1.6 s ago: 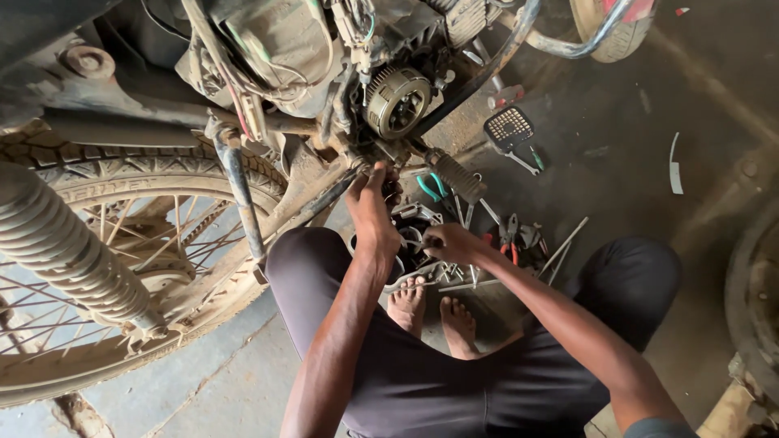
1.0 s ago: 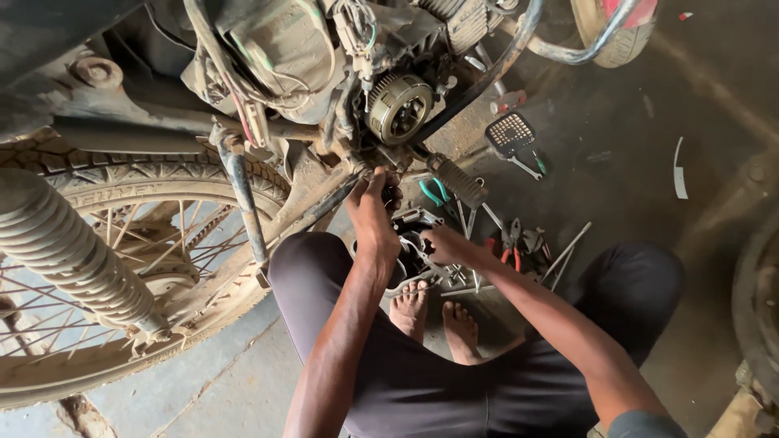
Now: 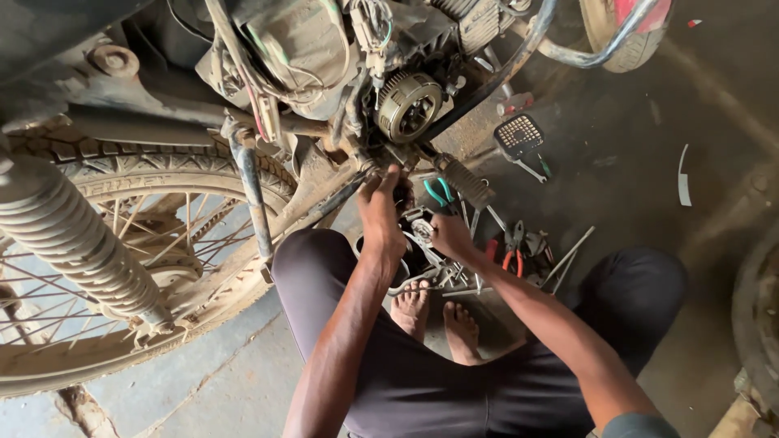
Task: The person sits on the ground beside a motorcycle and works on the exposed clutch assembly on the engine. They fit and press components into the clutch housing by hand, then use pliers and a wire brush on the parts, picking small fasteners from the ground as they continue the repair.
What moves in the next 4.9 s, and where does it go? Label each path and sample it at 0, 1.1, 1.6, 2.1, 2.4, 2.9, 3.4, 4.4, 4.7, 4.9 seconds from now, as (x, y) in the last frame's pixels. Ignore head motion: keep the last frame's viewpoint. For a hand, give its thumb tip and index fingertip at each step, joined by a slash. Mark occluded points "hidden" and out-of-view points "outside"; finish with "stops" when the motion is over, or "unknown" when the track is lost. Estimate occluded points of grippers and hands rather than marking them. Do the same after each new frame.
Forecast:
bunch of dark clutch springs: (402, 192) (399, 188) (397, 185) (396, 190) (396, 188) (399, 199) (422, 212) (491, 251) (472, 250) (460, 250)
left hand: (391, 168)/(399, 174) (388, 163)/(396, 172) (386, 161)/(395, 169) (385, 164)/(393, 173) (385, 163)/(392, 172) (388, 168)/(397, 176) (473, 219)/(484, 214) (495, 213)/(511, 226) (476, 221)/(488, 220) (402, 239)/(414, 232)
right hand: (433, 231)/(434, 228) (426, 232)/(420, 230) (397, 265)/(403, 263) (383, 287)/(382, 278) (377, 288)/(378, 280) (381, 277)/(383, 256) (385, 220)/(384, 194) (267, 278)/(257, 270) (469, 235)/(448, 205) (470, 243)/(468, 232)

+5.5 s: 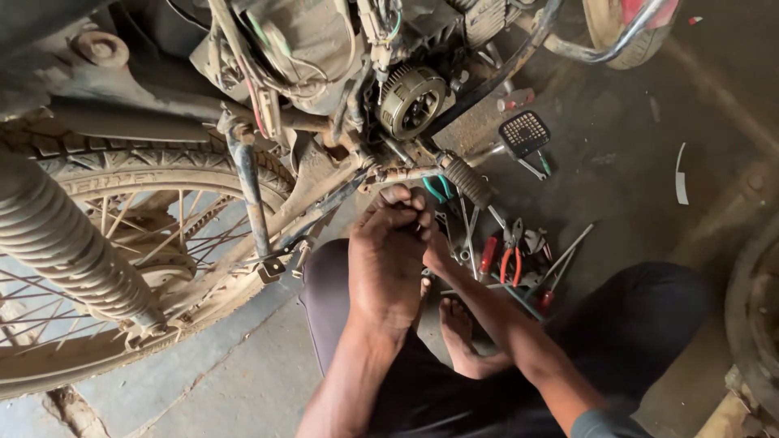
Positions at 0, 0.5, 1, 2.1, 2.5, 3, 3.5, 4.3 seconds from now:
bunch of dark clutch springs: (411, 221) (407, 219) (398, 220) (420, 210) (423, 200) (417, 207) (413, 208) (408, 209)
dark clutch coil spring: hidden hidden hidden hidden (454, 227) (452, 117) (438, 111) (434, 105)
left hand: (403, 214)/(403, 196) (396, 214)/(395, 196) (383, 213)/(381, 198) (410, 193)/(420, 185) (416, 203)/(424, 182) (407, 199)/(411, 185) stops
right hand: (410, 232)/(413, 228) (413, 237)/(411, 228) (441, 233)/(436, 230) (422, 237)/(422, 230) (459, 215)/(449, 215) (439, 122)/(436, 122) (434, 120)/(446, 107) (444, 118)/(449, 118)

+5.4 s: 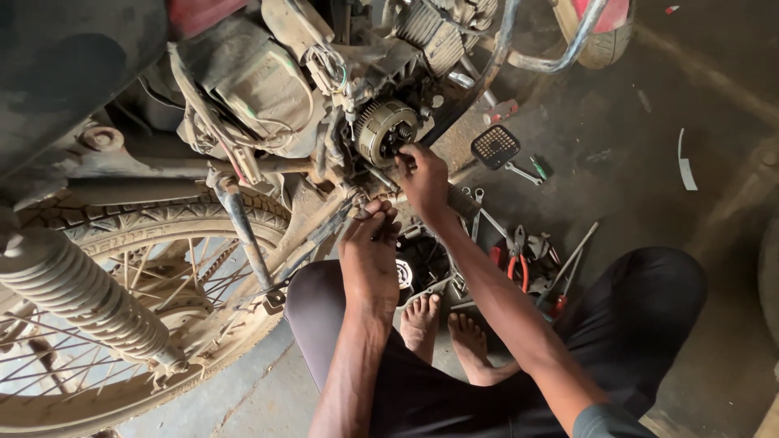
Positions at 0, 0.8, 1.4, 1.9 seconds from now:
dark clutch coil spring: hidden (419, 183) (402, 132) (402, 132)
left hand: (375, 217)/(377, 205) (363, 199)/(384, 189) (368, 199)/(372, 186) (371, 200)/(376, 187)
right hand: (398, 158)/(403, 151) (401, 195)/(397, 177) (402, 140)/(408, 123) (399, 136)/(404, 121)

